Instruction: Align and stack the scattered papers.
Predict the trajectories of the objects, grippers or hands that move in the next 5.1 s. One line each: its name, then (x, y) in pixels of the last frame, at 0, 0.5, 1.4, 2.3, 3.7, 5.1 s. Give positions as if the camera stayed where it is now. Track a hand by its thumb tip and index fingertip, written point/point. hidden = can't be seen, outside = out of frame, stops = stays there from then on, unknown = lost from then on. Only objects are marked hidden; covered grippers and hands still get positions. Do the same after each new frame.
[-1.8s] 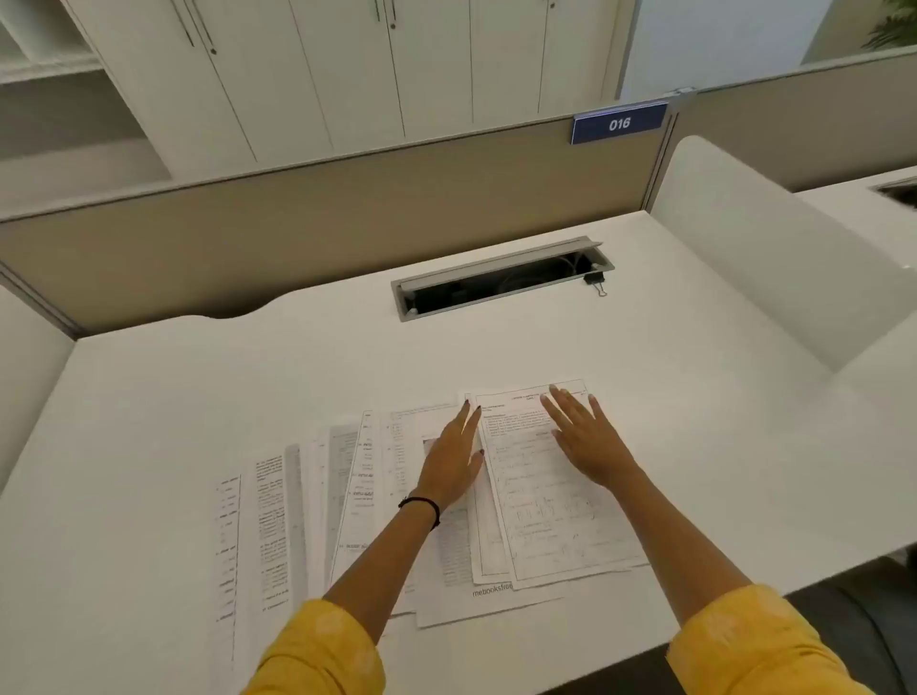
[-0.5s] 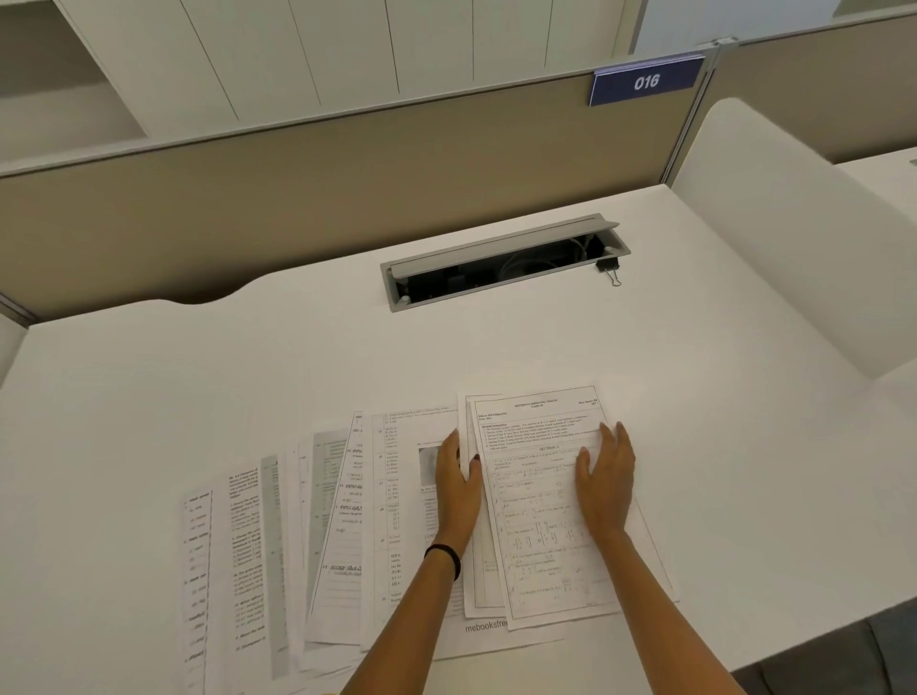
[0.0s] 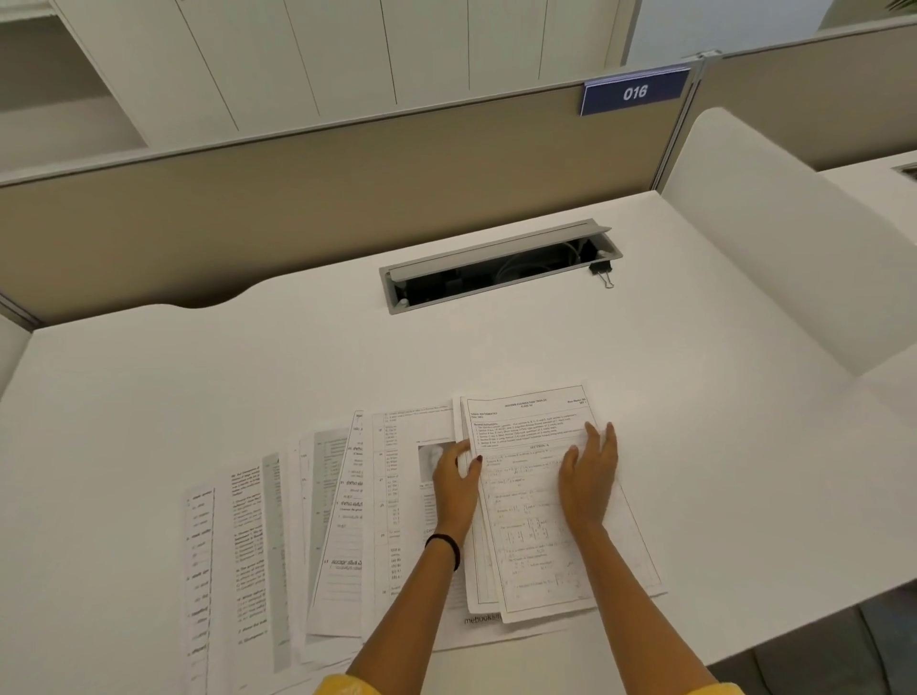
paper stack with bordered exam sheet on top: (547, 502) (541, 497) (531, 497) (526, 509) (486, 521) (472, 510)
printed sheet with small photo: (415, 509) (415, 509) (415, 509) (422, 535) hidden hidden
left hand: (480, 456)/(473, 441) (485, 448)/(466, 425) (468, 453)/(460, 433) (408, 482)/(403, 458) (424, 480)/(422, 455) (405, 476)/(392, 455)
right hand: (577, 450)/(589, 427) (570, 474)/(585, 450) (585, 453)/(582, 451) (578, 469)/(589, 454) (530, 490)/(547, 462) (531, 475)/(540, 448)

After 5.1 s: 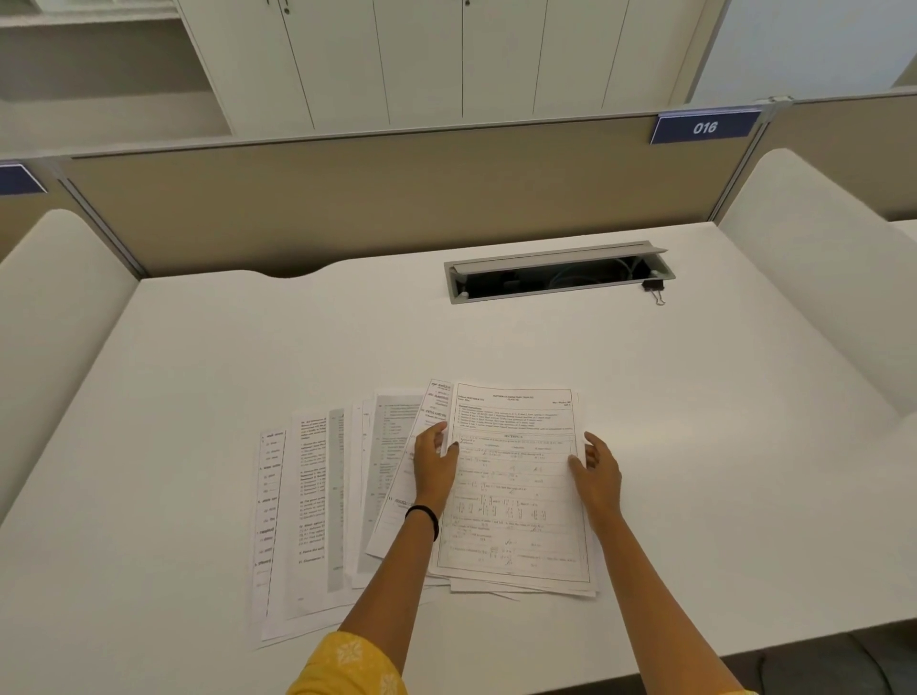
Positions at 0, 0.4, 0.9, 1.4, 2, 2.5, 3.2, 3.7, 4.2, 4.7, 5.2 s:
paper stack with bordered exam sheet on top: (514, 483) (508, 487) (518, 463) (545, 380) (564, 381) (565, 387) (546, 495) (536, 494) (499, 489) (486, 489) (474, 491)
form sheet with bold headings: (403, 480) (403, 480) (403, 480) (403, 480) (403, 480) (403, 480) (403, 480) (440, 484) (424, 449) hidden hidden
left hand: (457, 443)/(446, 424) (464, 445)/(447, 426) (468, 430)/(458, 410) (482, 365)/(484, 351) (512, 372)/(506, 356) (495, 370)/(503, 364) (473, 444)/(476, 434) (420, 454)/(411, 432) (421, 446)/(408, 430) (428, 458)/(416, 441) (417, 458)/(402, 440)
right hand: (573, 459)/(583, 437) (567, 460)/(579, 438) (559, 453)/(562, 442) (600, 389)/(605, 375) (600, 391)/(605, 381) (610, 389)/(615, 383) (593, 463)/(597, 454) (595, 461)/(608, 447) (559, 456)/(572, 435) (534, 456)/(549, 431) (524, 458)/(538, 432)

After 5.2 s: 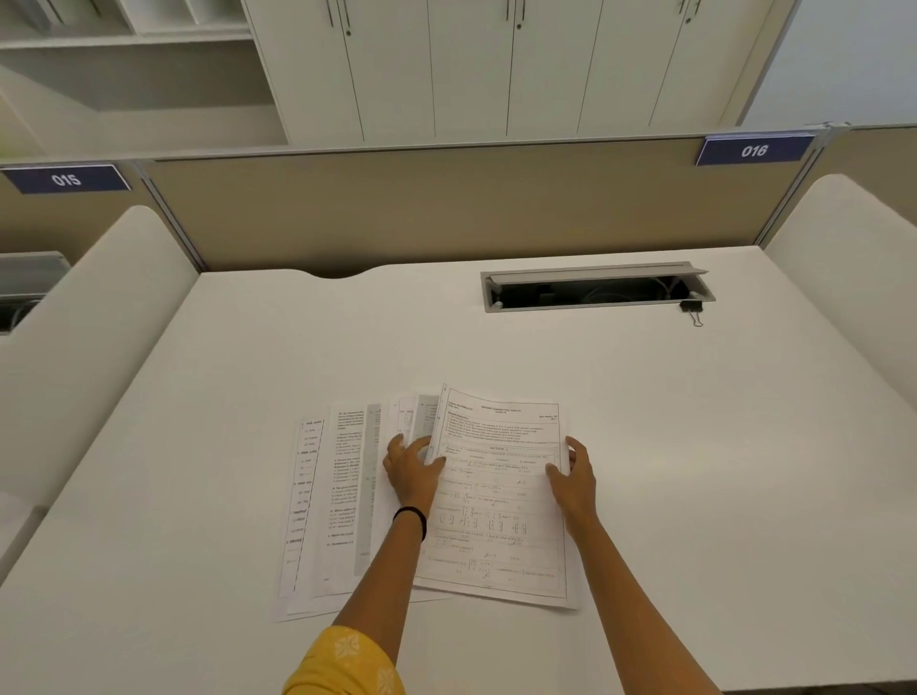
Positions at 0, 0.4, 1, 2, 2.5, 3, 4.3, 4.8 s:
paper stack with bordered exam sheet on top: (496, 494) (513, 495) (557, 490) (576, 404) (584, 414) (581, 420) (563, 401) (525, 482)
left hand: (443, 457)/(430, 438) (469, 452)/(465, 435) (530, 451)/(493, 404) (540, 369)/(542, 357) (539, 386)/(546, 367) (540, 374)/(549, 359) (520, 372)/(523, 367) (486, 438)/(482, 427)
right hand: (548, 467)/(564, 442) (565, 468)/(582, 444) (606, 477)/(637, 462) (607, 400)/(619, 385) (621, 407)/(630, 389) (626, 408)/(632, 392) (592, 402)/(599, 383) (562, 453)/(565, 442)

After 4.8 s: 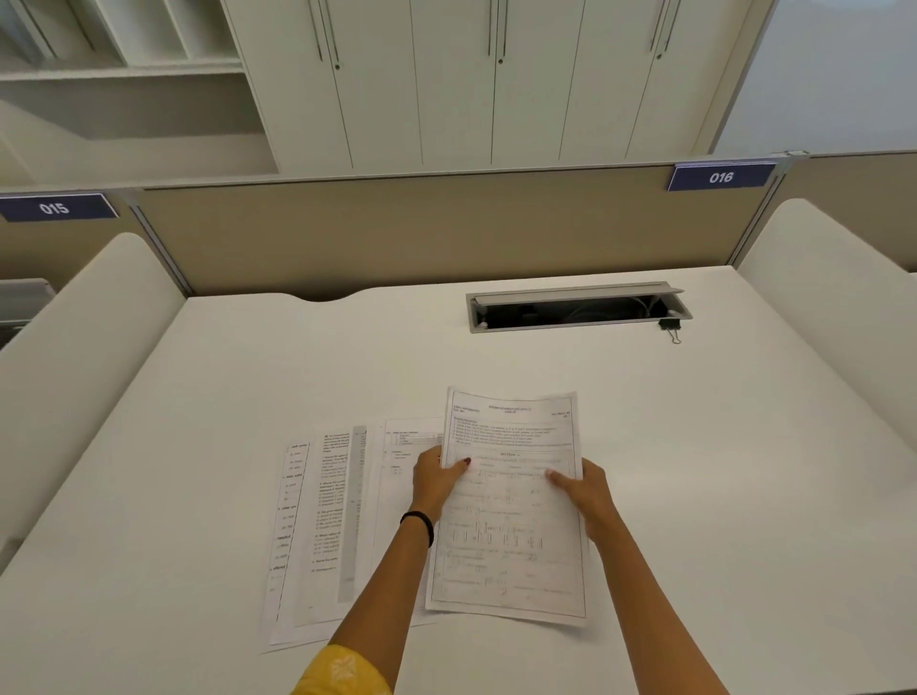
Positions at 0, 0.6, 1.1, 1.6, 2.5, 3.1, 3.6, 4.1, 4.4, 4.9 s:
paper stack with bordered exam sheet on top: (510, 502) (511, 519) (497, 514) (464, 512) (473, 518) (467, 523) (482, 524) (494, 506) (502, 478) (535, 403)
mostly blank white sheet: (398, 502) (414, 518) (404, 513) (391, 457) hidden hidden hidden hidden hidden hidden
left hand: (470, 458)/(466, 447) (402, 479)/(378, 463) (391, 478)/(369, 470) (410, 464)/(384, 453) (415, 483)/(401, 472) (423, 478)/(404, 473) (434, 473)/(423, 475) (450, 447)/(448, 433) (468, 414)/(472, 400) (476, 369)/(478, 352)
right hand: (545, 471)/(548, 460) (561, 480)/(571, 462) (548, 476)/(556, 457) (514, 474)/(523, 454) (521, 477)/(526, 462) (517, 486)/(517, 464) (532, 487)/(531, 466) (545, 478)/(552, 461) (544, 458)/(563, 440) (581, 404)/(587, 389)

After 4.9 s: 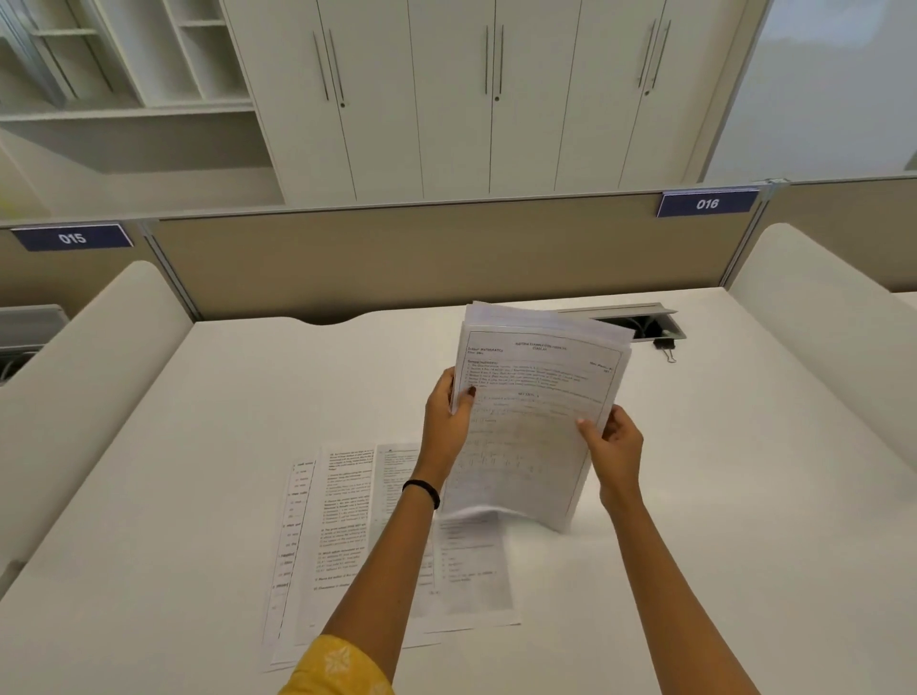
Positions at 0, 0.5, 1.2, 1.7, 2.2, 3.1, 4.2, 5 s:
paper stack with bordered exam sheet on top: (533, 418) (533, 424) (523, 424) (528, 412) (530, 422) (495, 467) (476, 529) (466, 530)
grey two-column printed sheet: (444, 537) (444, 537) (444, 537) (444, 537) (444, 537) (444, 537) (384, 524) (381, 506)
left hand: (475, 385)/(477, 369) (471, 404)/(477, 387) (476, 396)/(477, 382) (479, 393)/(483, 383) (485, 389)/(481, 375) (451, 399)/(452, 397) (388, 495)/(366, 482) (394, 490)/(376, 476)
right hand: (578, 419)/(584, 404) (564, 426)/(575, 403) (555, 410)/(558, 397) (561, 394)/(569, 381) (563, 395)/(569, 378) (531, 424)/(533, 412) (523, 481)/(514, 473) (516, 484)/(512, 469)

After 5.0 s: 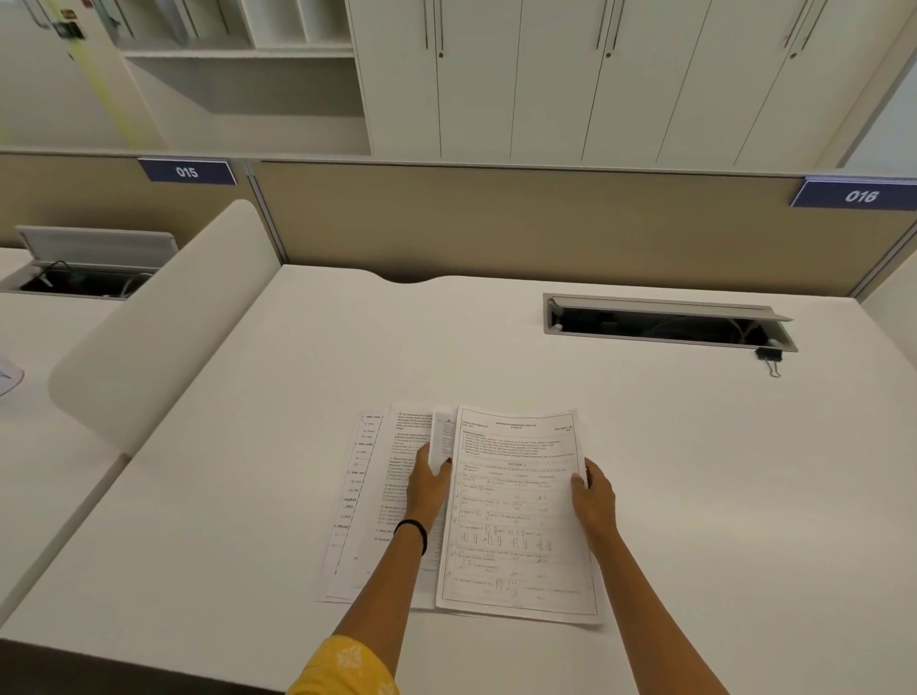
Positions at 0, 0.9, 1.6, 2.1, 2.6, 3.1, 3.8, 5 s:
paper stack with bordered exam sheet on top: (517, 512) (485, 504) (519, 510) (505, 513) (502, 513) (537, 453) (561, 410) (521, 448)
white sheet with dense paragraphs: (397, 494) (397, 494) (420, 489) (412, 479) (441, 450) hidden hidden hidden
left hand: (453, 459)/(436, 441) (441, 461)/(435, 440) (415, 475)/(376, 464) (416, 463)/(384, 457) (452, 443)/(455, 452) (498, 398)/(496, 385) (521, 378)/(517, 365) (481, 402)/(484, 393)
right hand: (577, 477)/(574, 460) (541, 477)/(551, 454) (564, 480)/(574, 461) (551, 481)/(560, 464) (553, 481)/(554, 463) (582, 440)/(601, 425) (592, 410)/(596, 397) (569, 424)/(577, 405)

